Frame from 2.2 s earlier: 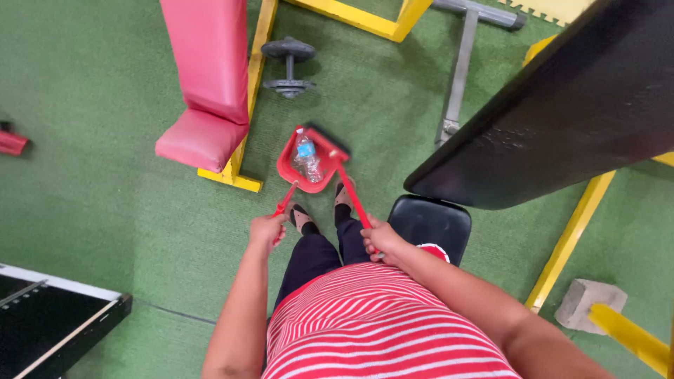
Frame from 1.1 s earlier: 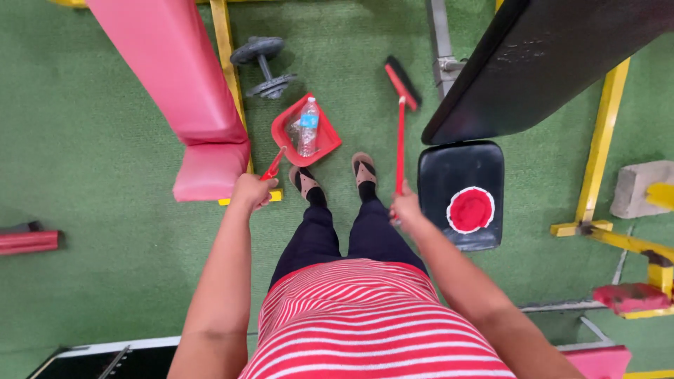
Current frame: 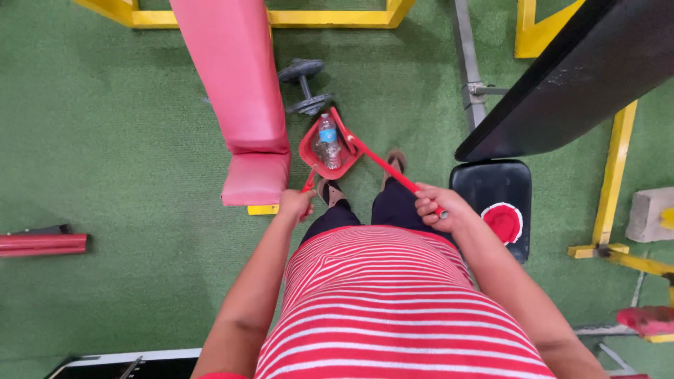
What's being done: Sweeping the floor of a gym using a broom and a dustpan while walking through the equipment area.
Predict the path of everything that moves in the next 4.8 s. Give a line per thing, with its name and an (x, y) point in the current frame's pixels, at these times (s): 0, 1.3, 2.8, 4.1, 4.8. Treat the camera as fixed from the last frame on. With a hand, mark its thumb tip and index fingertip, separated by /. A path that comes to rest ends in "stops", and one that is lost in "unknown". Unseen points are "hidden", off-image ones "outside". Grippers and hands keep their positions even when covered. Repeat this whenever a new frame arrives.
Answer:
red broom with black bristles: (369, 154) (383, 29) (354, 193) (353, 278) (347, 262)
red long-handled dustpan: (327, 151) (357, 133) (343, 218) (340, 301) (341, 315)
left hand: (314, 192)/(310, 203) (373, 184)/(380, 191) (374, 260)/(380, 268) (367, 331)/(375, 336) (374, 336)/(383, 343)
right hand: (419, 193)/(413, 182) (437, 40)/(426, 34) (417, 169)/(407, 165) (394, 267)/(388, 263) (376, 253)/(377, 252)

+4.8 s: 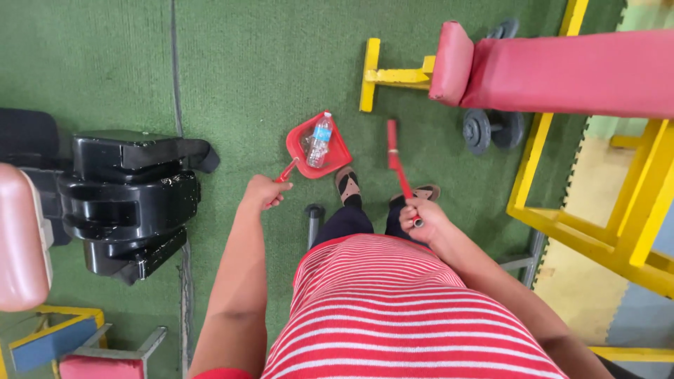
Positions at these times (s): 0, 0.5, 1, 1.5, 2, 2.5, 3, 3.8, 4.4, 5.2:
red broom with black bristles: (397, 166) (319, 143) (269, 28) (237, 88) (211, 35) (252, 120) (224, 28) (233, 12) (231, 101) outside
red long-handled dustpan: (317, 148) (278, 151) (246, 166) (233, 159) (230, 156) (233, 156) (235, 155) (239, 156) (227, 135) outside
left hand: (290, 186)/(279, 196) (249, 247)/(252, 247) (257, 241)/(260, 244) (251, 224)/(257, 230) (241, 221)/(247, 232) (243, 220)/(247, 231) (247, 221)/(252, 229) (253, 219)/(258, 235) (238, 224)/(242, 227) (188, 28)/(190, 36)
right hand: (407, 200)/(411, 201) (390, 194)/(387, 193) (338, 48)/(340, 46) (298, 133)/(296, 131) (274, 46)/(268, 41) (300, 116)/(305, 111) (290, 77)/(282, 55) (292, 58)/(286, 36) (287, 108)/(278, 103) outside

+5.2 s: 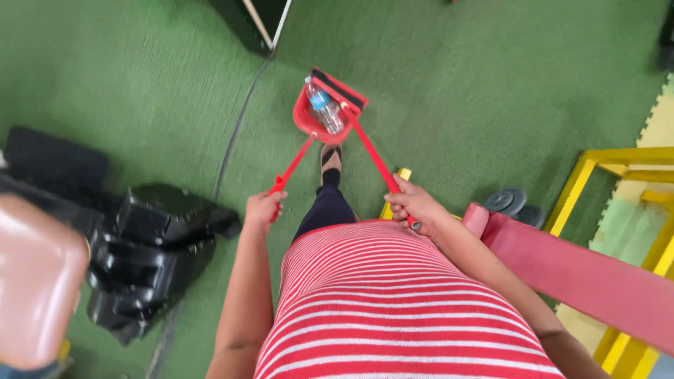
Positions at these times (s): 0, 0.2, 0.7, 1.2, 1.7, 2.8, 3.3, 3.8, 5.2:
red broom with black bristles: (358, 130) (375, 100) (402, 67) outside (468, 28) (431, 49) outside outside outside
red long-handled dustpan: (326, 113) (350, 88) (370, 53) (399, 52) (401, 44) (396, 43) (374, 11) (308, 2) (293, 6)
left hand: (285, 194)/(282, 193) (295, 155)/(292, 157) (321, 96)/(316, 104) (355, 91)/(349, 99) (372, 88)/(366, 100) (371, 82)/(367, 90) (316, 84)/(313, 89) (258, 42)/(256, 49) (242, 33)/(238, 39)
right hand: (388, 199)/(394, 175) (391, 168)/(399, 150) (418, 131)/(420, 122) (563, 46)/(559, 43) (456, 88)/(458, 79) (460, 92)/(460, 82) (532, 6)/(521, 5) outside (328, 32)/(328, 34)

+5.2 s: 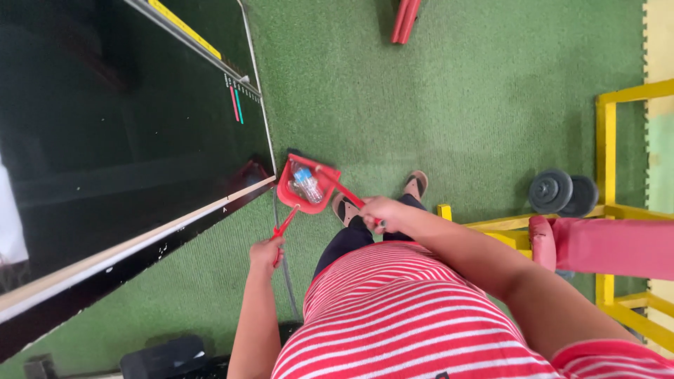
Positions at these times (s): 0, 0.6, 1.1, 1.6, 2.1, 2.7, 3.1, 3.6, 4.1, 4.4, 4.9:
red broom with black bristles: (330, 178) (366, 76) outside outside outside outside (424, 34) outside (423, 45) (379, 55) (469, 47)
red long-handled dustpan: (306, 186) (346, 126) (368, 70) (368, 58) (371, 62) (375, 61) (373, 66) (360, 47) (336, 51) (336, 59) (341, 66)
left hand: (282, 238)/(281, 243) (314, 199)/(312, 201) (354, 143)/(354, 149) (375, 111)/(377, 121) (377, 105)/(380, 115) (382, 112)/(384, 120) (369, 116)/(371, 123) (306, 115)/(305, 115) (294, 77)/(288, 83) (298, 79)/(291, 84) (299, 90)/(288, 97)
right hand: (361, 215)/(355, 207) (407, 132)/(402, 112) outside (431, 39)/(426, 41) outside (436, 35)/(428, 32) (507, 43)/(482, 47) (597, 29)/(599, 30) (430, 88)/(430, 90) (436, 86)/(442, 89) (434, 92)/(434, 89)

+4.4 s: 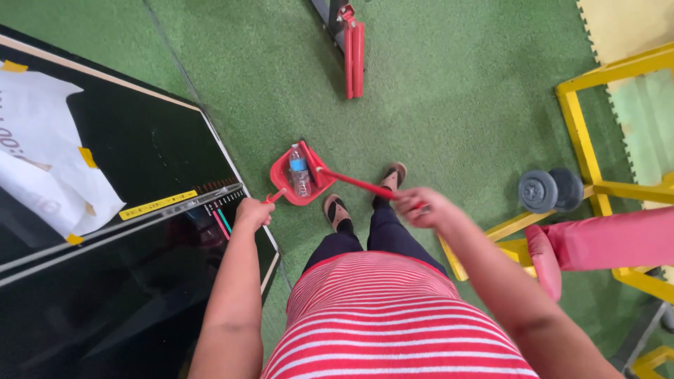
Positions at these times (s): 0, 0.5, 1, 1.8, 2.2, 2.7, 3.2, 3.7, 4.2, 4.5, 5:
red broom with black bristles: (339, 177) (418, 139) (363, 188) (542, 147) (602, 134) (535, 134) (619, 136) (541, 134) (612, 90) (654, 50) (665, 15)
red long-handled dustpan: (301, 176) (308, 180) (318, 175) (450, 129) (485, 117) (496, 115) (494, 117) (492, 117) (538, 85) (566, 46) (560, 7)
left hand: (272, 207)/(267, 213) (276, 216)/(268, 225) (276, 222)/(273, 223) (391, 151)/(382, 154) (439, 131)/(428, 136) (454, 120)/(439, 122) (450, 126)/(435, 129) (442, 127)/(435, 127) (473, 87)/(463, 91) (507, 56)/(496, 60) (518, 8)/(508, 14)
right hand: (398, 192)/(404, 195) (398, 185)/(397, 183) (396, 220)/(398, 221) (539, 201)/(539, 204) (563, 164)/(568, 163) (533, 183)/(522, 174) (582, 171)/(582, 167) (529, 169)/(523, 166) (592, 152)/(588, 137) (626, 118)/(625, 110) (645, 49)/(641, 47)

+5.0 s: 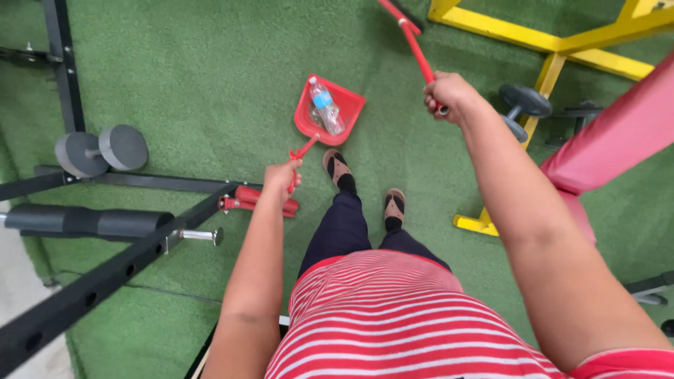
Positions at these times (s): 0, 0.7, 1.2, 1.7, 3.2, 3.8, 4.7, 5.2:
red broom with black bristles: (412, 40) (348, 83) (348, 67) (302, 39) outside outside outside (460, 21)
red long-handled dustpan: (327, 113) (314, 98) (314, 100) (287, 41) outside outside outside outside
left hand: (300, 161)/(299, 169) (309, 143)/(310, 154) (305, 144)/(302, 157) (261, 128)/(258, 133) outside/(285, 5) (290, 13)/(291, 27) outside outside
right hand: (425, 93)/(424, 74) (402, 146)/(403, 123) (358, 133)/(357, 121) (340, 114)/(347, 87) outside outside outside (459, 52)/(461, 56)

